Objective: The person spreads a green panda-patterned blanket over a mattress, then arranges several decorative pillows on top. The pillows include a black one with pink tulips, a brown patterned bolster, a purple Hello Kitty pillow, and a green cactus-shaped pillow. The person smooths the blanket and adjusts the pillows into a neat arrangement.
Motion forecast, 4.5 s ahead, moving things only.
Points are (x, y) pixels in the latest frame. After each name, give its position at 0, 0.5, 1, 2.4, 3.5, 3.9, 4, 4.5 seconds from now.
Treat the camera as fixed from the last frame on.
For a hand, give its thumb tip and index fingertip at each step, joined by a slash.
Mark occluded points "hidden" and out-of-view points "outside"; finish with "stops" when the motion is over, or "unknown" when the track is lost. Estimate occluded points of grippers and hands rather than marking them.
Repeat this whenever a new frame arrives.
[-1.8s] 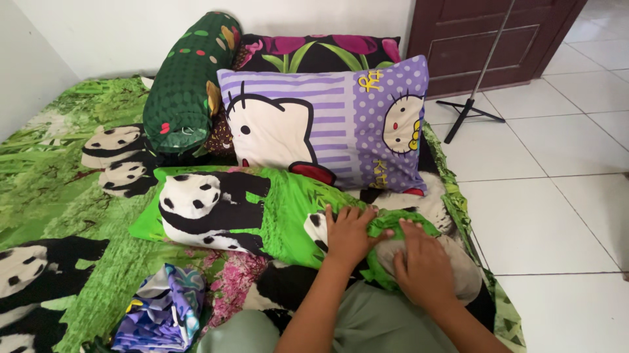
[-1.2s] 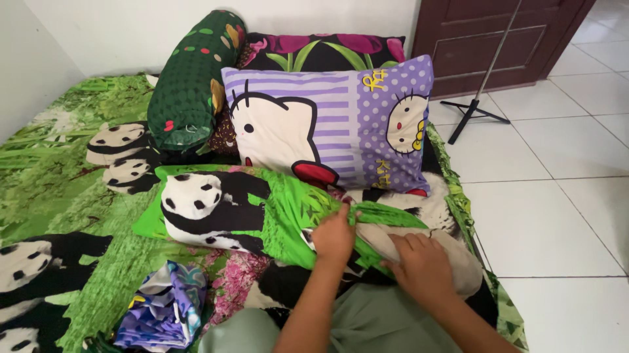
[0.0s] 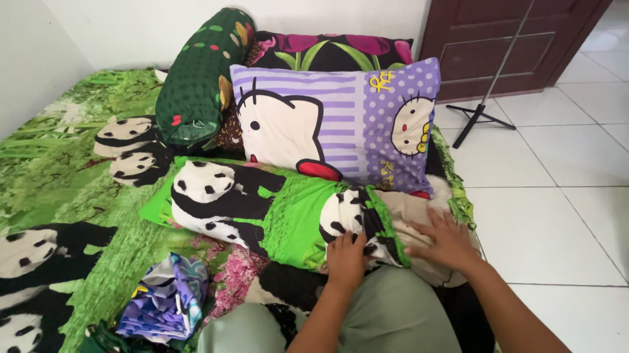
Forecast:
green panda-print bolster cover: (273, 216) (254, 203) (242, 220) (243, 212) (239, 210) stops
beige bolster pillow: (423, 235) (411, 218) (387, 248) (404, 244) stops
left hand: (368, 258)/(363, 234) (269, 224)/(271, 216) (289, 238)/(288, 227) (320, 257)/(292, 233) (309, 255)/(294, 236) (300, 257)/(295, 238) (303, 257)/(294, 238) (323, 259)/(296, 225)
right hand: (409, 247)/(412, 222) (455, 181)/(455, 184) (389, 207)/(391, 191) (332, 286)/(313, 230) (329, 281)/(312, 234) (334, 277)/(312, 240) (336, 277)/(312, 240) (343, 254)/(324, 225)

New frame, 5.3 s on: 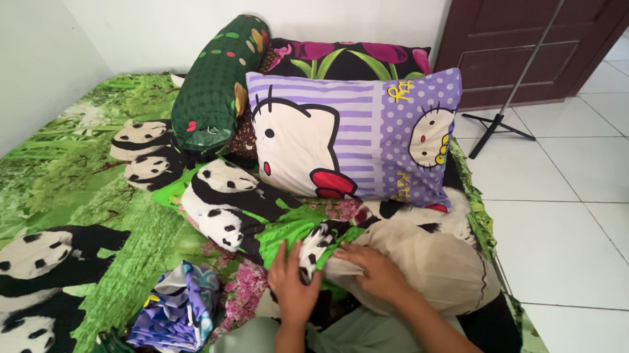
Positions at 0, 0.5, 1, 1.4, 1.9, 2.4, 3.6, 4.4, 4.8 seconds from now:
green panda-print bolster cover: (254, 218) (249, 221) (243, 221) (240, 222) (236, 226) (232, 223) (268, 232) (249, 230) (256, 227)
beige bolster pillow: (418, 265) (406, 268) (397, 266) (390, 269) (394, 274) (389, 272) (444, 277) (434, 281) (442, 286)
left hand: (317, 269)/(297, 242) (300, 260)/(286, 253) (321, 233)/(308, 218) (342, 239)/(321, 211) (336, 240)/(323, 227) (312, 221)/(301, 216) (365, 258)/(349, 228) (309, 232)/(301, 222) (336, 247)/(311, 219)
right hand: (358, 279)/(336, 252) (348, 292)/(332, 276) (340, 229)/(332, 223) (345, 235)/(347, 219) (333, 252)/(358, 228) (345, 252)/(357, 239) (363, 260)/(366, 231) (352, 280)/(364, 226) (365, 254)/(369, 227)

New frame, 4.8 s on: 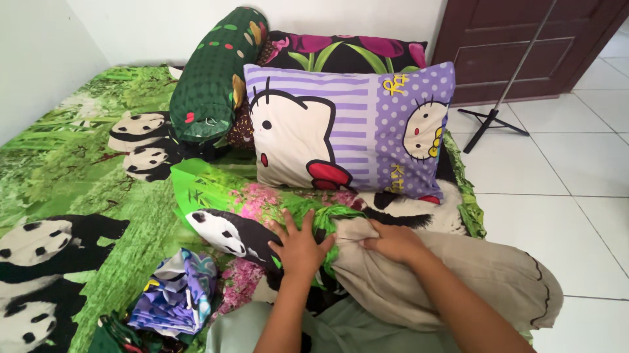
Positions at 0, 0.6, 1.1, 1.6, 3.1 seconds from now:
green panda-print bolster cover: (254, 218) (247, 218) (253, 219) (250, 217) (239, 239)
beige bolster pillow: (437, 277) (436, 279) (438, 279) (437, 281) (431, 155)
left hand: (333, 238)/(309, 211) (297, 235)/(294, 221) (318, 237)/(295, 218) (303, 237)/(284, 211) (302, 200)/(288, 195)
right hand: (362, 245)/(366, 219) (355, 251)/(347, 220) (328, 271)/(324, 237) (335, 269)/(327, 244) (398, 139)/(383, 117)

